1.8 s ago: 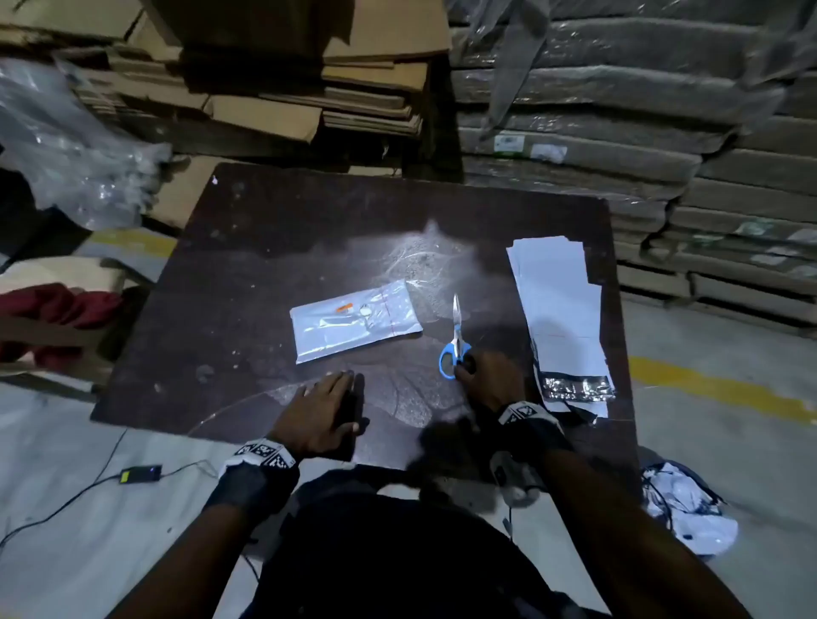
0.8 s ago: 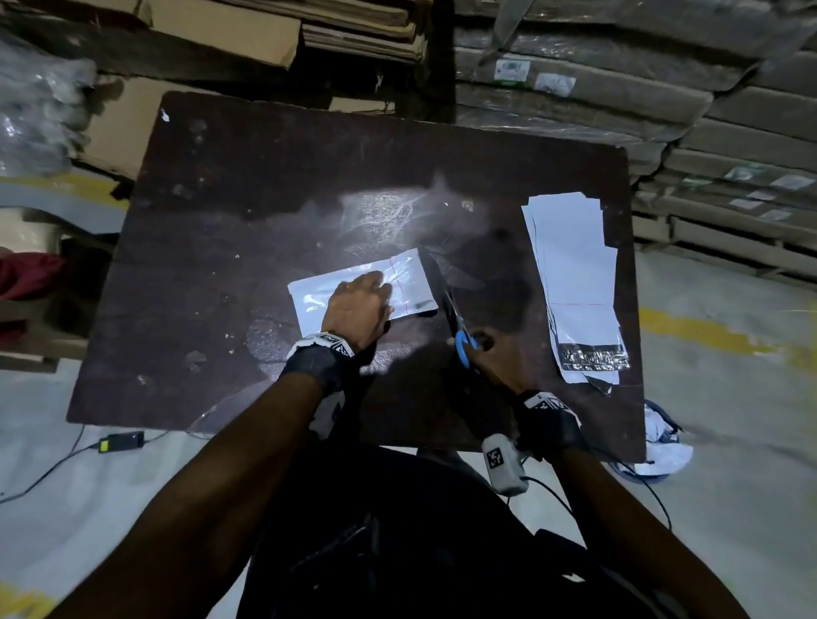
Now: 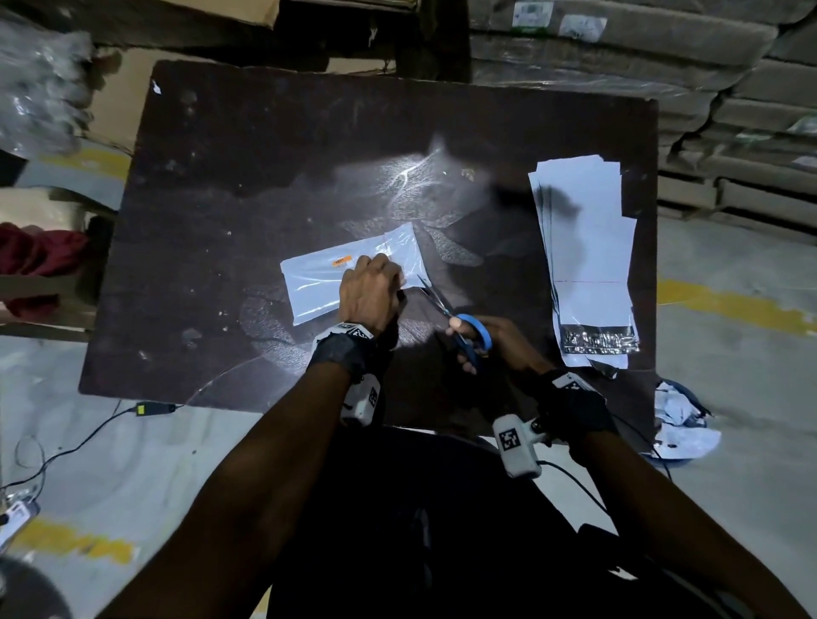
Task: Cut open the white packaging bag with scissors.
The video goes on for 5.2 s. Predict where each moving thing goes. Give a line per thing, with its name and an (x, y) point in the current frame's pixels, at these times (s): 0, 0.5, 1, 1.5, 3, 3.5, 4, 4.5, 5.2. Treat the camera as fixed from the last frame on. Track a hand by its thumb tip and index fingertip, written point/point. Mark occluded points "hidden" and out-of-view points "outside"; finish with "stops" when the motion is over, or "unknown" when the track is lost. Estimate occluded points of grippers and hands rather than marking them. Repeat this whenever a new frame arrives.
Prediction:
white plastic bag with orange sticker: (355, 272) (358, 274) (357, 273) (363, 276) (362, 281) (364, 282) stops
blue-handled scissors: (453, 318) (452, 314) (455, 312) (449, 306) (450, 299) (446, 298) (446, 298) (454, 292) (450, 290)
left hand: (398, 292)/(394, 284) (398, 296)/(397, 286) (403, 276)/(402, 279) (410, 280)/(408, 284) (405, 288)/(405, 269) (404, 280)/(406, 272) (415, 271)/(407, 255) (411, 265)/(411, 269) (420, 267)/(415, 274)
right hand: (452, 323)/(449, 336) (450, 322)/(449, 328) (450, 314)/(450, 326) (443, 309)/(444, 322) (448, 301)/(444, 314) (439, 299)/(440, 311) (439, 303)/(443, 310) (456, 294)/(450, 309) (448, 290)/(445, 305)

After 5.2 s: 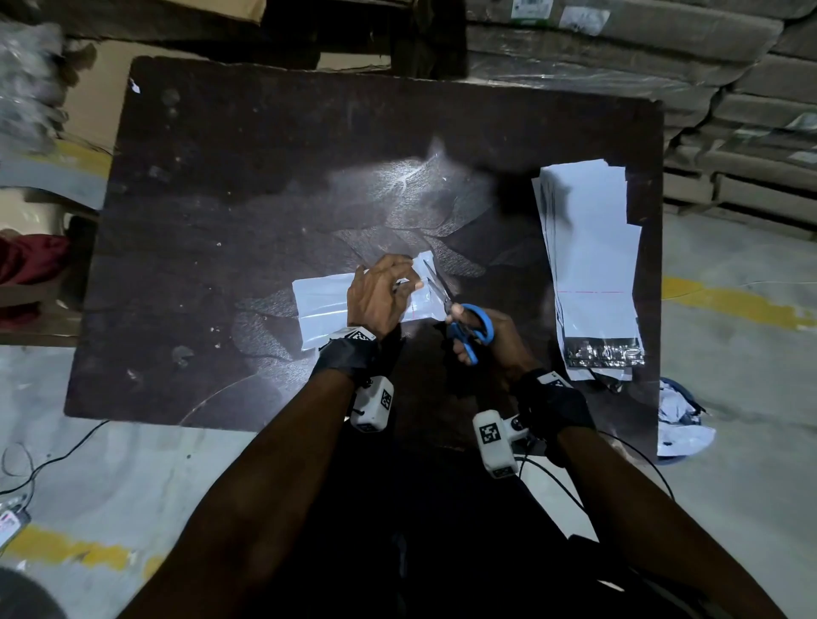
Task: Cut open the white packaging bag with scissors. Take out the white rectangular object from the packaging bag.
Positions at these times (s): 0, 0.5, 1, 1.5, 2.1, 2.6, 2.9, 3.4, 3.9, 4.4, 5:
white plastic bag with orange sticker: (368, 299) (366, 303) (366, 311) (366, 310) (367, 310) (370, 314) (366, 311) (327, 292) (289, 327) (301, 319) (312, 310)
blue-handled scissors: (454, 310) (445, 314) (451, 304) (462, 311) (468, 293) (458, 309) stops
left hand: (421, 280)/(416, 287) (414, 285)/(409, 290) (410, 294)/(412, 296) (408, 295)/(406, 296) (414, 314)/(405, 291) (404, 295)/(403, 294) (395, 293)/(391, 296) (368, 307)/(362, 298) (332, 314)/(334, 297) (346, 333)/(343, 323) (351, 309)/(345, 308)
right hand: (451, 307)/(448, 322) (435, 316)/(443, 324) (445, 299)/(448, 318) (455, 316)/(460, 322) (477, 308)/(484, 313) (441, 304)/(453, 314) (433, 296)/(436, 304) (386, 266)/(383, 281) (355, 296)/(352, 289) (374, 334)/(390, 345) (379, 293)/(380, 304)

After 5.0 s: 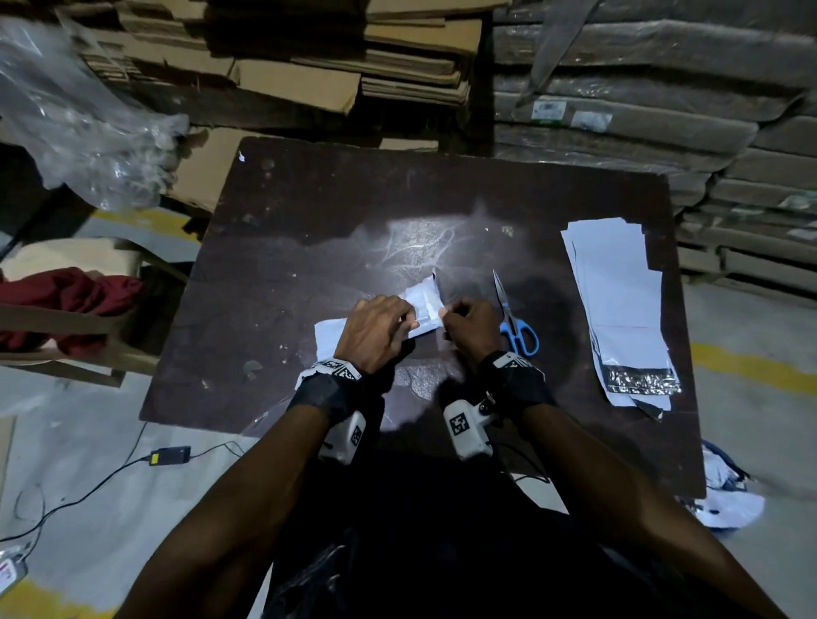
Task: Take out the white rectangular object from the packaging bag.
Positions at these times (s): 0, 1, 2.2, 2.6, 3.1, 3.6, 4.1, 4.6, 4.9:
white plastic bag with orange sticker: (380, 323) (412, 323) (417, 331) (421, 331) (418, 317) (396, 351) (386, 352) (373, 356) (350, 346)
small white rectangular box: hidden hidden hidden hidden hidden hidden hidden (424, 341) (427, 323)
left hand: (415, 322)/(409, 323) (413, 318)/(411, 325) (434, 300)/(431, 303) (425, 307)/(416, 312) (414, 273)/(401, 283) (410, 353)/(406, 320) (384, 387)/(361, 330) (369, 385)/(349, 332) (343, 381)/(324, 326)
right hand: (438, 312)/(439, 320) (460, 270)/(465, 276) (452, 285)/(458, 292) (497, 266)/(502, 280) (470, 297)/(476, 301) (474, 348)/(471, 350) (442, 345)/(430, 322) (421, 359)/(420, 333) (448, 323)/(453, 314)

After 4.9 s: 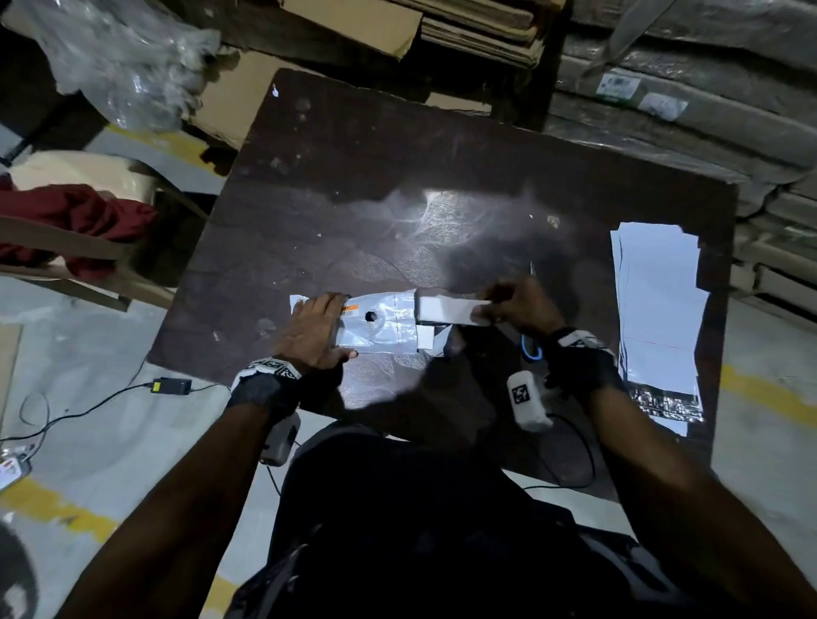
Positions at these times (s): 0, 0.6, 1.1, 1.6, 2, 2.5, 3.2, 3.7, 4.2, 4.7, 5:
white plastic bag with orange sticker: (370, 322) (358, 318) (354, 317) (362, 311) (357, 313) (362, 316) (369, 311) (374, 310) (370, 311) stops
small white rectangular box: (453, 310) (464, 256) (480, 254) stops
small white rectangular box: hidden (413, 335) (410, 329) (463, 284) (466, 275) stops
small white rectangular box: hidden hidden hidden hidden hidden hidden hidden hidden hidden (419, 306) (460, 286)
left hand: (358, 356)/(345, 296) (338, 350)/(331, 291) (332, 349)/(325, 290) (330, 350)/(313, 287) (312, 343)/(298, 303) (327, 320)/(311, 303) (315, 315)/(328, 305) (318, 306)/(327, 296) (334, 311)/(344, 287) (330, 310)/(335, 297) (316, 309)/(308, 289)
right hand: (477, 316)/(483, 306) (460, 299)/(460, 291) (412, 353)/(417, 319) (460, 312)/(481, 317) (420, 316)/(423, 311) (420, 326)/(419, 313) (411, 317)/(414, 294) (413, 319)/(416, 289) (416, 323)/(413, 307) (423, 327)/(423, 298) (473, 314)/(490, 295)

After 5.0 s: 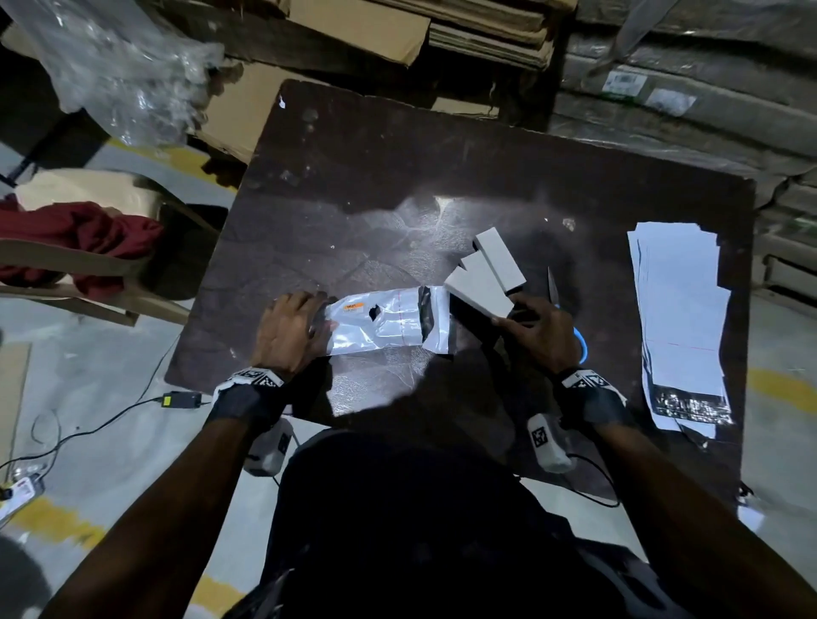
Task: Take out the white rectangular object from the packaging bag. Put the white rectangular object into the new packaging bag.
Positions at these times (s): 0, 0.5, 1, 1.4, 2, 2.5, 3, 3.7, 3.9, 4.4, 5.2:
white plastic bag with orange sticker: (382, 320) (372, 327) (367, 326) (368, 329) (377, 328) (380, 339) (362, 338) (355, 343) (342, 339) (310, 329) (310, 312)
small white rectangular box: (479, 294) (460, 287) stops
small white rectangular box: hidden hidden hidden hidden hidden hidden (450, 310) (434, 290) stops
left hand: (334, 323)/(324, 302) (330, 357)/(306, 336) (316, 358)/(307, 337) (315, 359)/(317, 353) (326, 349)/(321, 347) (335, 361)/(330, 361) (306, 367)/(291, 365) (330, 328)/(318, 329) (329, 327)/(310, 325) (283, 321)/(273, 329) (289, 327)/(278, 301)
right hand: (494, 322)/(509, 301) (459, 319)/(482, 315) (428, 334)/(422, 319) (415, 342)/(410, 324) (425, 348)/(424, 344) (431, 352)/(429, 347) (456, 340)/(474, 326) (405, 325)/(422, 327) (355, 329)/(359, 294) (340, 298)/(350, 294) (311, 309)/(308, 299)

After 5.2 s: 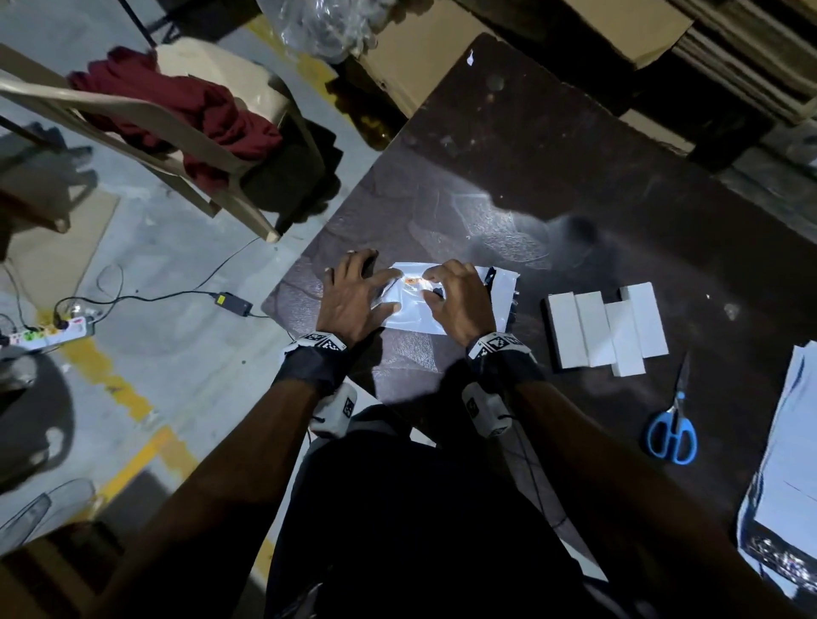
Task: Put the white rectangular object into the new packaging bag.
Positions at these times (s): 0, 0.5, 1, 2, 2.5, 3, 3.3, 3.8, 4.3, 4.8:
white plastic bag with orange sticker: (424, 297) (423, 298) (420, 297) (421, 298) (417, 305) (418, 311) (417, 310) (435, 304) (439, 285) (422, 255)
left hand: (401, 306)/(395, 273) (405, 317)/(392, 268) (405, 317)/(392, 266) (406, 322)/(391, 266) (408, 331)/(383, 284) (405, 332)/(379, 293) (403, 333)/(378, 293) (421, 275)/(405, 288) (420, 286)/(402, 302) (417, 292)/(409, 306)
right hand: (426, 295)/(426, 283) (409, 298)/(411, 277) (408, 290)/(407, 280) (421, 284)/(411, 283) (406, 290)/(410, 298) (408, 298)/(409, 304) (415, 293)/(415, 300) (428, 307)/(425, 307) (438, 308)/(449, 304) (436, 294)/(441, 288)

